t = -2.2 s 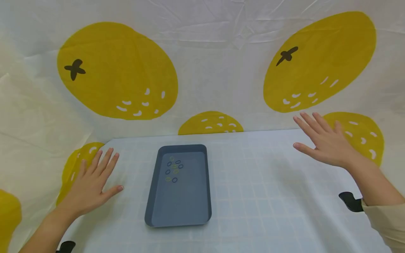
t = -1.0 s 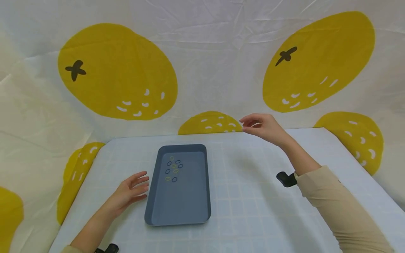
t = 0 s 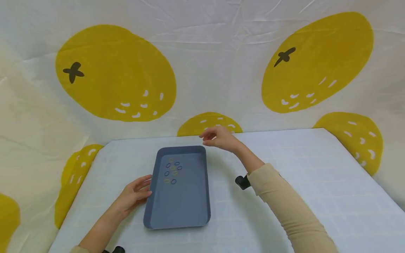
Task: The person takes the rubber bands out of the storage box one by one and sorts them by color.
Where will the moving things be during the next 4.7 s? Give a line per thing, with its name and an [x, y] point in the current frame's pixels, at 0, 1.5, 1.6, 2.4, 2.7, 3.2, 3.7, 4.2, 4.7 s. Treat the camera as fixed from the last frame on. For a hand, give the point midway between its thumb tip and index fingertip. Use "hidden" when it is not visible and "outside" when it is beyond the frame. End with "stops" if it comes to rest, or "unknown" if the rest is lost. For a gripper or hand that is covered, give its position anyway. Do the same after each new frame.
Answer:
yellow rubber band: [170, 161] [170, 161] [170, 161] [170, 161] [171, 161] [170, 161] [168, 157] [173, 152] [183, 148]
right hand: [200, 141] [169, 158] [169, 158] [168, 159] [170, 161] [170, 162] [169, 158] [173, 152] [184, 148]

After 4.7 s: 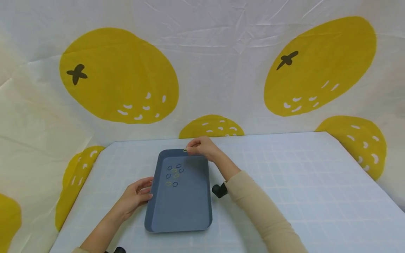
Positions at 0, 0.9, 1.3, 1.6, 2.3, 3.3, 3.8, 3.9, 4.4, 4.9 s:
yellow rubber band: [185, 150] [214, 152] [220, 159] [220, 163] [219, 167] stops
right hand: [186, 150] [215, 151] [221, 156] [220, 162] [219, 167] [219, 157] [208, 152] [206, 151] [191, 152] [179, 156]

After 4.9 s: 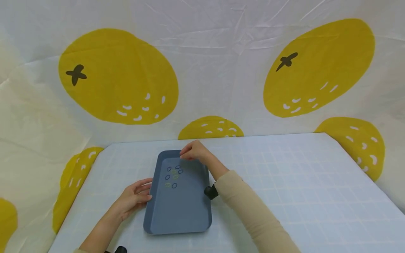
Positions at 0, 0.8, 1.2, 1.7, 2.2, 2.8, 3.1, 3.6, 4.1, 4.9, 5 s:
blue rubber band: [177, 167] [177, 167] [178, 167] [177, 166] [181, 159] [189, 155] [193, 155] [203, 154] [213, 157] [221, 174] [222, 176]
right hand: [179, 157] [176, 168] [177, 169] [177, 166] [180, 160] [188, 154] [191, 153] [203, 151] [213, 156] [222, 175] [223, 177]

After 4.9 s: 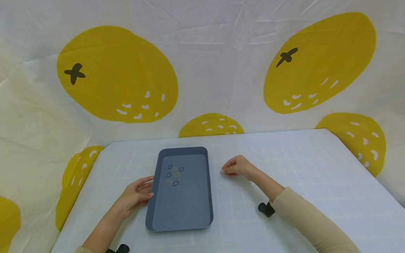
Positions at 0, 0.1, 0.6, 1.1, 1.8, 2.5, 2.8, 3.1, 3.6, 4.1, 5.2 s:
right hand: [223, 172] [223, 175] [223, 177] [223, 176] [219, 159] [204, 152] [196, 153] [190, 155] [183, 159] [178, 163] [181, 173]

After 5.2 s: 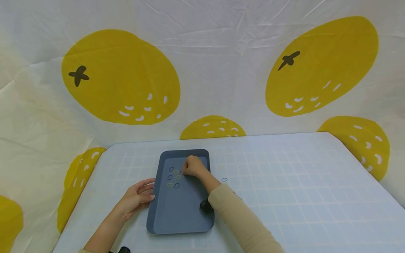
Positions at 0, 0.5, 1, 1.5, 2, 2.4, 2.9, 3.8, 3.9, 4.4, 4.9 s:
blue rubber band: [182, 172] [181, 169] [186, 161] [205, 154] [218, 155] [226, 161] [232, 171] [232, 180] stops
right hand: [183, 175] [181, 170] [185, 159] [205, 152] [220, 155] [227, 161] [233, 173] [232, 180] [232, 180] [234, 176] [226, 165]

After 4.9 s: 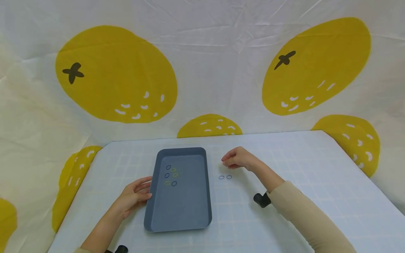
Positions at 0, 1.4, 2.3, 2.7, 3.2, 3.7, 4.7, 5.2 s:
yellow rubber band: [175, 175] [175, 175] [175, 175] [175, 174] [175, 172] [177, 165] [188, 156] [202, 154]
right hand: [223, 163] [178, 168] [174, 176] [175, 179] [174, 171] [177, 164] [189, 155] [203, 153]

